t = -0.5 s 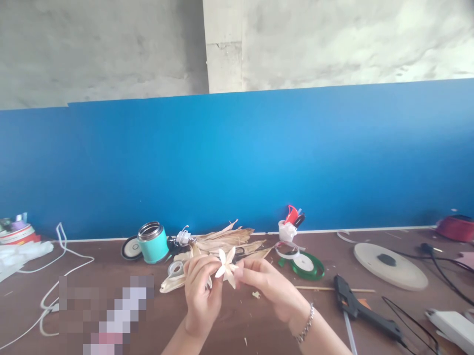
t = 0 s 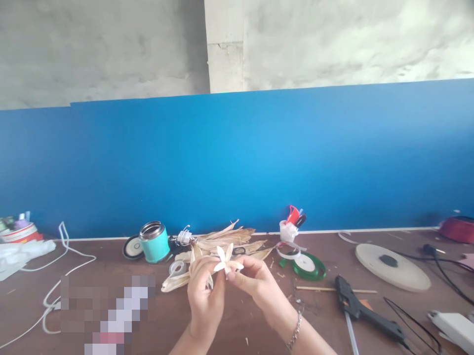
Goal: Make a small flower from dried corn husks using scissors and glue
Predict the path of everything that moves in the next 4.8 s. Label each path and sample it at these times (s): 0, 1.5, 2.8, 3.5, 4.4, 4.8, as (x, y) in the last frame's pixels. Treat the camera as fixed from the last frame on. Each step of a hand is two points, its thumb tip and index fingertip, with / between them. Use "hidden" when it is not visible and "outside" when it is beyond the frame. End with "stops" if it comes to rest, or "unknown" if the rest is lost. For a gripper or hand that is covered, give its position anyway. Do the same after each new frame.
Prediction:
corn husk flower: (226, 263) hidden (231, 270) (242, 283) (249, 321) (237, 273)
right hand: (228, 274)/(234, 277) (257, 255)/(252, 260) (237, 276)/(240, 279) (245, 265)/(248, 275) (239, 306)/(246, 309) (252, 249)/(255, 265)

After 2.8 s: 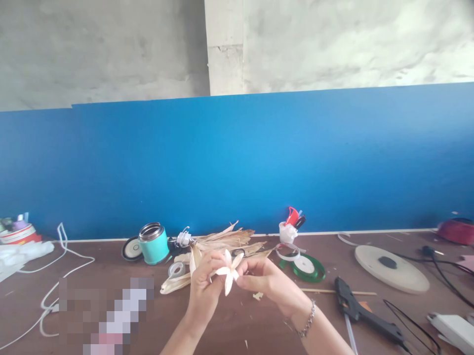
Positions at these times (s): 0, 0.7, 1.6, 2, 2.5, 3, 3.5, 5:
corn husk flower: (231, 271) (242, 285) (249, 323) (237, 274) (238, 277) (219, 253) (226, 254) (240, 272)
left hand: (228, 269)/(230, 277) (241, 280)/(241, 292) (257, 329)/(255, 325) (233, 272)/(233, 280) (233, 275)/(236, 281) (222, 257)/(221, 259) (232, 258)/(234, 261) (240, 276)/(242, 280)
right hand: (236, 278)/(239, 281) (245, 266)/(247, 277) (239, 307)/(246, 311) (251, 250)/(255, 266) (242, 266)/(249, 278) (239, 260)/(240, 267) (234, 262)/(235, 263) (238, 283)/(242, 274)

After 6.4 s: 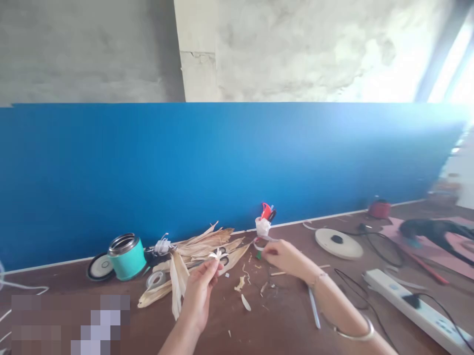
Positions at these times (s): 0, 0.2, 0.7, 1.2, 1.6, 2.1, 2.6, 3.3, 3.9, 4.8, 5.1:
corn husk flower: (217, 256) (216, 259) (216, 261) (219, 267) (221, 270) (222, 267) stops
black hot glue gun: hidden (310, 279) (307, 256) (246, 287) (244, 287) (244, 288) (244, 287) (245, 287) (245, 287) (258, 279) (300, 270)
left hand: (218, 261)/(220, 266) (217, 262)/(218, 265) (217, 265)/(220, 270) (222, 271)/(224, 276) (225, 273)/(227, 280) (225, 272)/(227, 279) (225, 271)/(226, 281) (225, 271)/(226, 282) (223, 271)/(227, 278) (224, 270)/(224, 279) (226, 270)/(225, 283)
right hand: (270, 262)/(267, 264) (325, 285)/(315, 275) (304, 261)/(302, 257) (239, 287)/(243, 293) (241, 288)/(245, 296) (241, 287)/(245, 295) (243, 288)/(244, 295) (244, 289)/(245, 295) (245, 291)/(245, 294) (275, 290)/(263, 276) (309, 281)/(305, 276)

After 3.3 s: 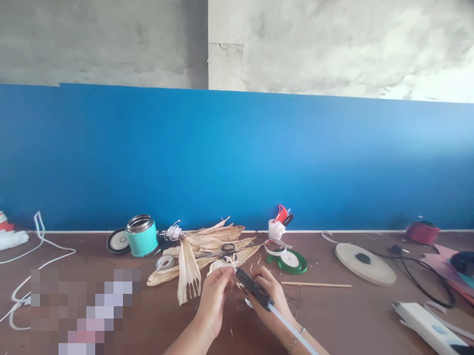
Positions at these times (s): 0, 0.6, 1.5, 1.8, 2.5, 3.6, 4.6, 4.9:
corn husk flower: (231, 262) (231, 261) (228, 262) (230, 260) (243, 272) (230, 263) (236, 270) (237, 270)
black hot glue gun: (253, 288) (254, 288) (268, 282) (316, 282) (338, 298) stops
single corn husk petal: (249, 303) (249, 303) (249, 303) (249, 303) (249, 303) (244, 274) hidden hidden
left hand: (233, 267)/(233, 278) (232, 266)/(234, 275) (233, 266)/(232, 275) (236, 266)/(233, 279) (246, 275)/(246, 288) (231, 268)/(232, 277) (238, 272)/(239, 286) (238, 273)/(240, 285)
right hand: (250, 289)/(252, 296) (252, 291)/(252, 294) (284, 297)/(272, 280) (324, 295)/(320, 289) (251, 270)/(256, 283) (251, 276)/(244, 279) (248, 272)/(246, 280) (250, 272)/(246, 279)

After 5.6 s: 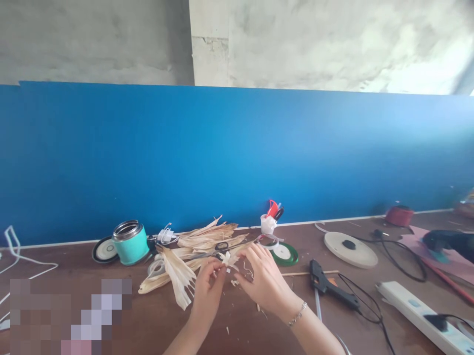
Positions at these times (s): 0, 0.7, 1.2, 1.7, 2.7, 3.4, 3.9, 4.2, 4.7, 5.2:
corn husk flower: (228, 261) (228, 272) (229, 272) (230, 267) (228, 267) (227, 271) (216, 282) (224, 286) (227, 276) (226, 277)
left hand: (224, 266)/(228, 271) (217, 279)/(223, 279) (222, 280)/(226, 281) (221, 276)/(226, 271) (220, 277)/(227, 275) (222, 278)/(224, 280) (214, 274)/(222, 283) (218, 278)/(228, 299) (227, 277)/(226, 287) (226, 276)/(226, 288)
right hand: (243, 273)/(238, 262) (236, 277)/(236, 286) (236, 278)/(239, 286) (236, 277)/(236, 279) (236, 275)/(236, 278) (237, 274)/(235, 286) (240, 270)/(237, 288) (230, 290)/(233, 305) (229, 284)/(236, 297) (227, 286)/(233, 299)

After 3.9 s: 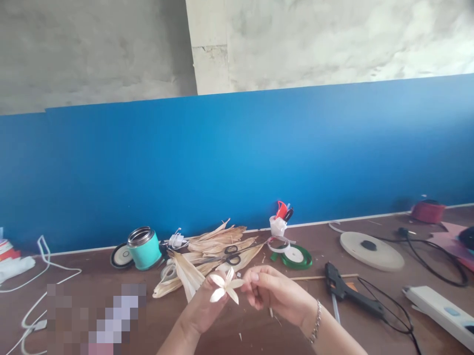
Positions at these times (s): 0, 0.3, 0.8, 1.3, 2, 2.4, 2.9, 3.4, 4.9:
corn husk flower: (226, 287) (233, 291) (236, 281) (235, 282) (235, 282) (220, 264) (216, 256) (234, 288) (229, 281)
left hand: (223, 278)/(232, 288) (226, 282)/(237, 304) (236, 281)/(236, 292) (234, 281)/(235, 293) (237, 281)/(242, 285) (221, 267)/(228, 272) (217, 260)/(217, 261) (234, 286)/(238, 276) (230, 284)/(233, 275)
right hand: (248, 275)/(247, 293) (239, 295)/(243, 310) (238, 289)/(246, 302) (236, 291)/(243, 304) (237, 292)/(242, 305) (239, 276)/(235, 285) (239, 274)/(239, 282) (243, 270)/(240, 276) (245, 263)/(242, 277)

